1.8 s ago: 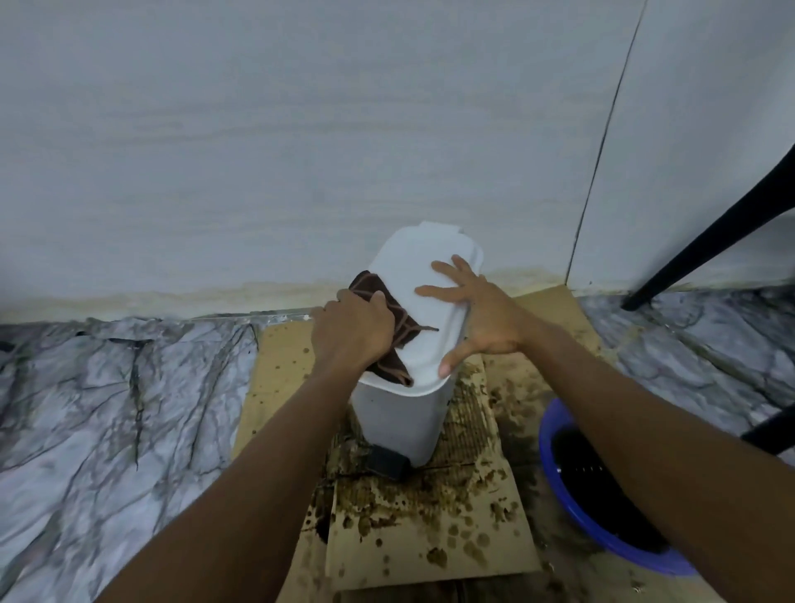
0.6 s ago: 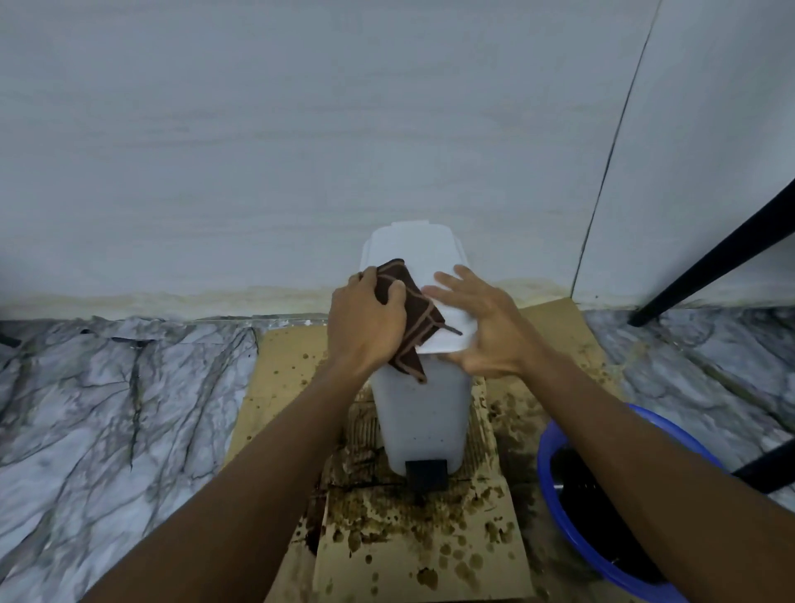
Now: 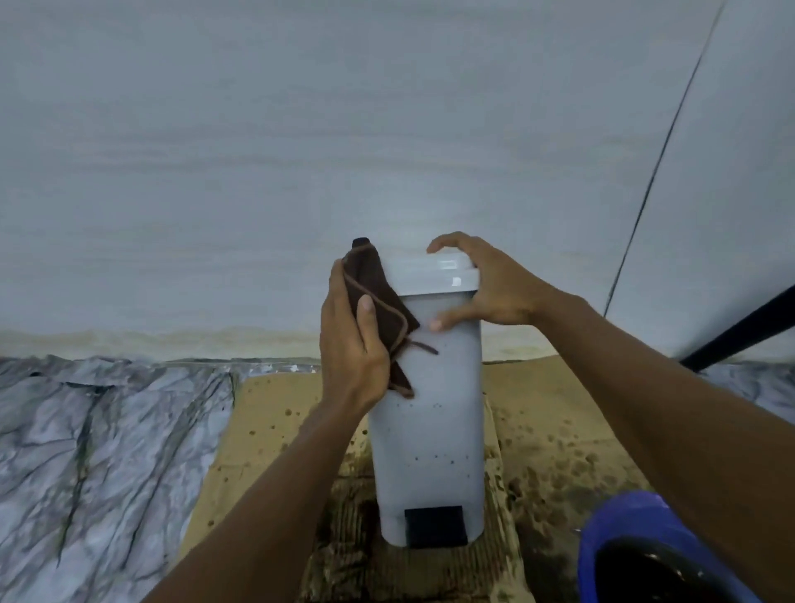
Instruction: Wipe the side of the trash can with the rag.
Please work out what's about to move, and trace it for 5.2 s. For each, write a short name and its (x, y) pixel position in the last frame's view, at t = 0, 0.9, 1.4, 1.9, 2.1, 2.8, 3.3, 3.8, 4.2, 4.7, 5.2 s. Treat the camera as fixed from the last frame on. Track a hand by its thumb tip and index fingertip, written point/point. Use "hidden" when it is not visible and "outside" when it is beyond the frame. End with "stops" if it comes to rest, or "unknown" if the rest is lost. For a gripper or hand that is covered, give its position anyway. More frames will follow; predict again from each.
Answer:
white pedal trash can: (425, 392) (416, 381) (414, 379) (415, 381) (415, 381) (416, 377) stops
brown rag: (379, 313) (415, 355) (410, 368) (437, 352) (422, 329) (439, 362) (410, 389) (390, 404) (375, 452) (375, 425) (399, 363)
left hand: (362, 296)/(334, 259) (430, 373)/(419, 322) (422, 383)/(411, 331) (463, 370)/(450, 313) (445, 336)/(416, 286) (465, 389)/(474, 340) (413, 417)/(431, 366) (387, 417)/(374, 368) (372, 473)/(348, 426) (378, 429)/(354, 388) (421, 379)/(398, 325)
right hand: (428, 316)/(426, 254) (456, 327)/(447, 243) (449, 258)/(443, 248) (452, 260)/(446, 249) (448, 262)/(444, 248) (452, 262)/(451, 252) (447, 263)/(447, 256) (447, 261)/(446, 248) stops

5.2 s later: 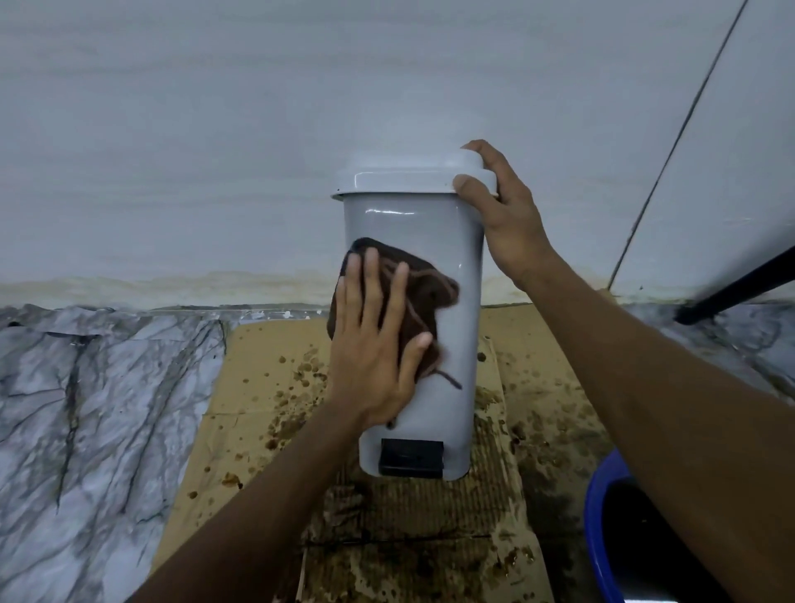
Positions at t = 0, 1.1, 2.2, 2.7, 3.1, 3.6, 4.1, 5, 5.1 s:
white pedal trash can: (415, 313) (411, 313) (387, 324) (383, 319) (363, 336) (337, 378) (306, 435) (349, 405) (362, 394)
brown rag: (397, 302) (452, 372) (415, 387) (392, 356) (337, 309) (249, 348) (290, 353) (308, 357) (311, 333)
left hand: (423, 321)/(395, 258) (484, 429)/(483, 380) (459, 429)/(460, 379) (426, 385)/(432, 335) (350, 311)/(295, 272) (174, 333)/(217, 301) (289, 336)/(303, 300) (288, 353)/(306, 308) (294, 321)/(308, 291)
right hand: (457, 177)/(458, 158) (450, 181)/(454, 160) (407, 187)/(421, 165) (385, 186)/(403, 163) (330, 229)/(362, 185) (307, 357)/(336, 284) (354, 419)/(315, 391) (414, 299)/(435, 249) (428, 311)/(454, 258)

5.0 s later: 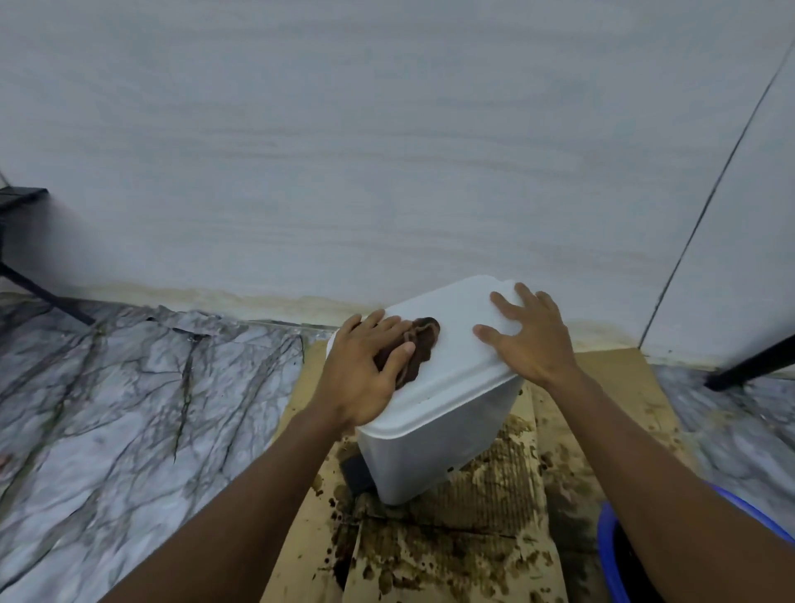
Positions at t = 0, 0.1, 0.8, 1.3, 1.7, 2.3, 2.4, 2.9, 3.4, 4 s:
white pedal trash can: (429, 388) (437, 382) (430, 383) (432, 382) (433, 383) (433, 380) (434, 379) (436, 379) (434, 379) (431, 367)
brown rag: (412, 348) (413, 336) (393, 363) (423, 351) (403, 353) (401, 348) (421, 343) (387, 359) (392, 353) (383, 334)
left hand: (407, 341)/(410, 320) (408, 325)/(411, 310) (394, 374)/(395, 327) (421, 359)/(422, 320) (408, 362)/(403, 321) (399, 361)/(400, 319) (429, 354)/(426, 312) (385, 362)/(384, 323) (400, 360)/(389, 314) (392, 327)/(368, 302)
right hand: (478, 324)/(493, 294) (487, 333)/(506, 302) (463, 327)/(454, 305) (461, 326)/(453, 305) (459, 325)/(450, 304) (456, 324)/(449, 302) (459, 324)/(451, 302) (463, 325)/(455, 303) (457, 325)/(449, 303) (468, 337)/(476, 279)

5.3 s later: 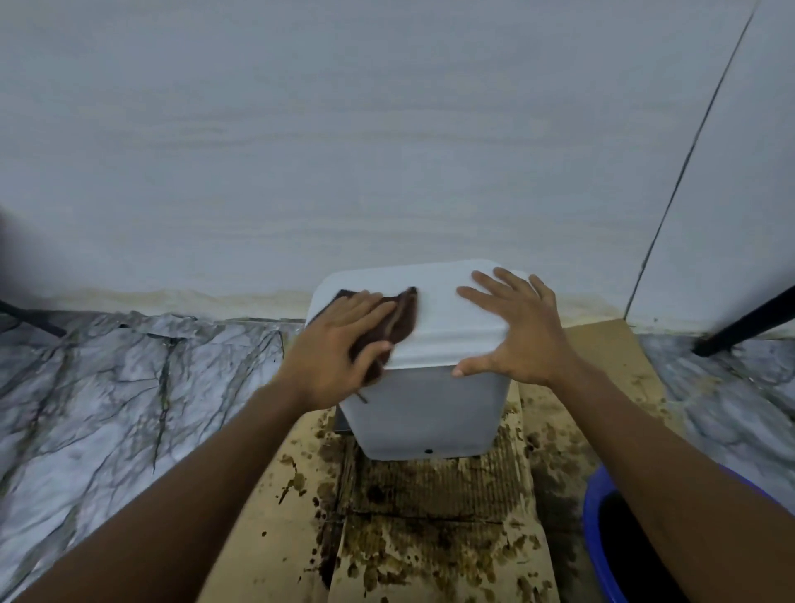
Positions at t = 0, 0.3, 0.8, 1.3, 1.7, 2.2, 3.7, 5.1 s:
white pedal trash can: (420, 361) (423, 361) (422, 359) (419, 363) (418, 357) (417, 352) (417, 320) (414, 322)
brown rag: (379, 326) (401, 318) (352, 338) (387, 372) (393, 340) (420, 349) (379, 363) (471, 395)
left hand: (386, 341)/(388, 302) (418, 333)/(414, 297) (353, 339)/(328, 304) (409, 388)/(397, 346) (391, 303)/(377, 283) (430, 347)/(426, 305) (386, 346)/(344, 355) (449, 376)/(477, 373)
right hand: (452, 370)/(458, 286) (454, 371)/(460, 285) (453, 369)/(462, 282) (451, 367)/(462, 286) (444, 365)/(458, 285) (454, 362)/(457, 276) (439, 271)/(453, 233) (440, 277)/(456, 234)

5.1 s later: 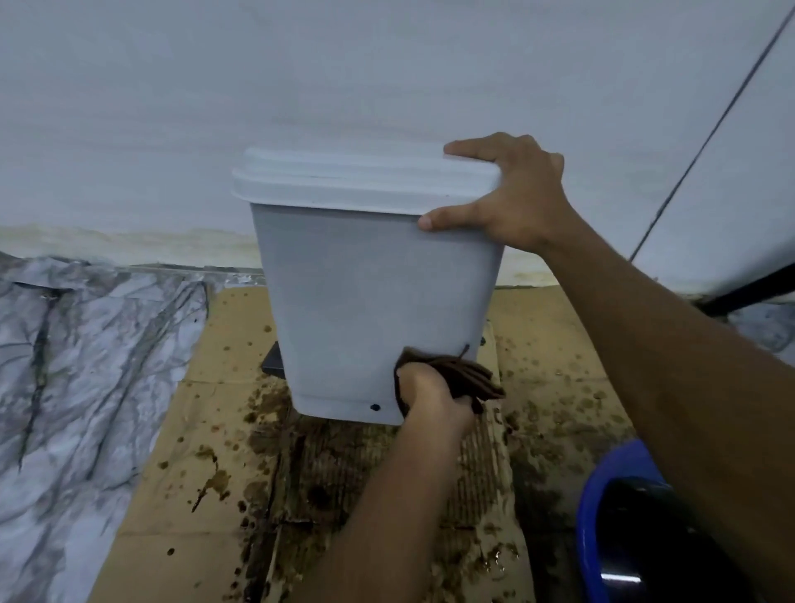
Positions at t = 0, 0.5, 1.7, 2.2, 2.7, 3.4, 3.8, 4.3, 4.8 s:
brown rag: (447, 378) (405, 412) (400, 286) (397, 400) (419, 332) (285, 252) (321, 283) (369, 413) (401, 326)
left hand: (419, 354)/(457, 350) (390, 377)/(392, 365) (431, 293)/(417, 249) (454, 430)/(476, 413) (435, 339)/(469, 313) (303, 259)/(257, 232) (350, 292)/(318, 259) (397, 444)/(423, 432) (401, 362)/(418, 324)
right hand: (415, 213)/(441, 147) (418, 216)/(444, 147) (416, 207)/(444, 143) (418, 203)/(446, 143) (417, 202)/(446, 142) (420, 201)/(443, 145) (419, 200)/(449, 142) stops

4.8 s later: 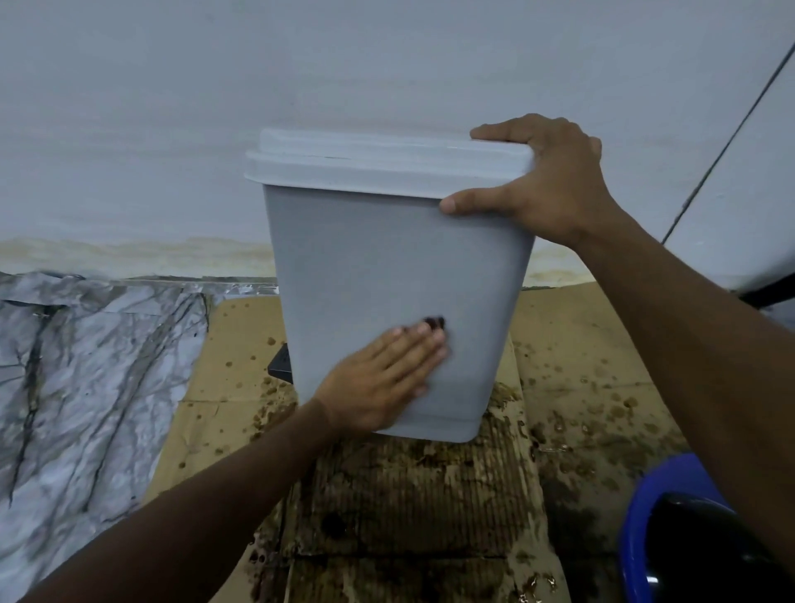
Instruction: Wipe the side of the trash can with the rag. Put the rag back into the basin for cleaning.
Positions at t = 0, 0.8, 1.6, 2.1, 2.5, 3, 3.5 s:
white pedal trash can: (391, 283) (390, 311) (364, 345) stops
brown rag: (416, 338) (402, 270) (646, 439) outside outside outside outside
left hand: (418, 378)/(436, 337) (371, 316)/(398, 251) (667, 356)/(693, 190) outside outside outside outside
right hand: (439, 193)/(470, 133) (496, 192)/(476, 177) (693, 311)/(708, 240) outside outside outside outside

